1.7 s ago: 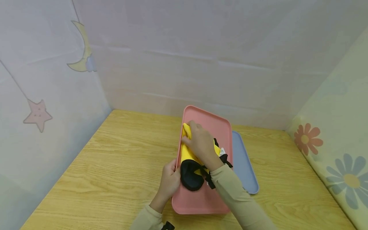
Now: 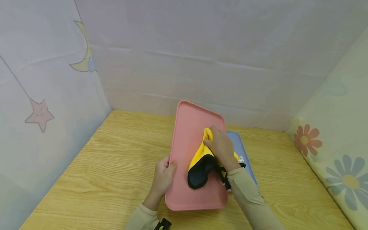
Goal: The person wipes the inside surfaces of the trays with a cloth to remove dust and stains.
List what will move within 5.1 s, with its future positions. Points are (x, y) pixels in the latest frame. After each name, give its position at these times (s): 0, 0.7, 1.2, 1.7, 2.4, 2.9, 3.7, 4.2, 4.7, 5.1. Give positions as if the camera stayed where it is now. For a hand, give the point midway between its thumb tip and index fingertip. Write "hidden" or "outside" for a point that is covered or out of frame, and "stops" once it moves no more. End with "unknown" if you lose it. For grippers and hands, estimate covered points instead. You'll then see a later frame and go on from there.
yellow and black cloth: (209, 158) (214, 160) (212, 160) (207, 161) (197, 166) (190, 168) (198, 168) (205, 167) (212, 168) (211, 166)
right hand: (212, 137) (220, 140) (217, 138) (208, 137) (192, 138) (184, 141) (194, 142) (208, 145) (216, 147) (215, 143)

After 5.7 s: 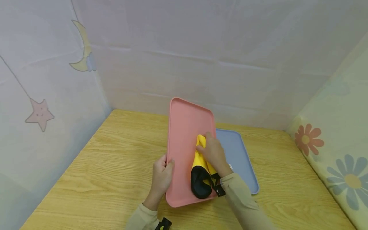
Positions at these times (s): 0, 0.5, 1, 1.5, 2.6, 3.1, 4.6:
yellow and black cloth: (204, 167) (195, 169) (188, 172) (186, 174) (202, 173) (211, 173) (189, 181)
left hand: (179, 161) (180, 160) (176, 161) (179, 159) (171, 159) stops
right hand: (204, 143) (193, 143) (182, 146) (177, 149) (199, 149) (209, 150) (183, 156)

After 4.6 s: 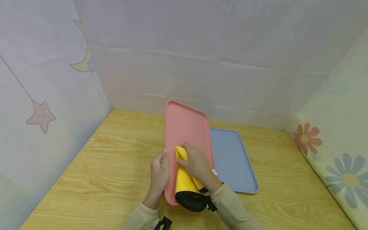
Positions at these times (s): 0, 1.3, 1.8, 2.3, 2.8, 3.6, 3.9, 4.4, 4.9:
yellow and black cloth: (190, 181) (197, 182) (208, 181) (211, 180) (206, 182) (187, 190) (183, 195) (185, 194) (196, 187)
right hand: (183, 156) (192, 158) (205, 157) (210, 158) (204, 158) (179, 166) (171, 170) (177, 169) (191, 165)

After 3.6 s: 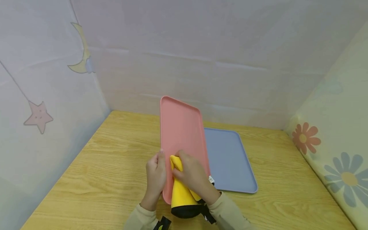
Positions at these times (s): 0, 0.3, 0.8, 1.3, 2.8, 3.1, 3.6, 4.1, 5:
yellow and black cloth: (186, 190) (182, 195) (184, 193) (195, 187) (205, 186) (202, 188) (197, 190) (190, 191) (182, 201)
right hand: (178, 165) (170, 169) (176, 168) (190, 165) (202, 162) (199, 163) (193, 166) (185, 169) (170, 179)

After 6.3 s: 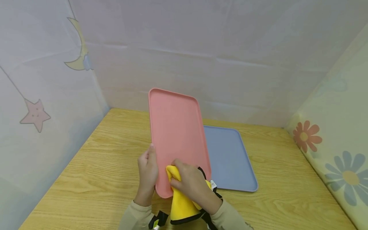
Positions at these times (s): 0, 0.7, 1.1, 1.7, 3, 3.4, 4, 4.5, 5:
yellow and black cloth: (186, 197) (192, 195) (195, 194) (201, 195) (207, 194) stops
right hand: (177, 176) (184, 175) (188, 174) (196, 174) (203, 173) (205, 173) stops

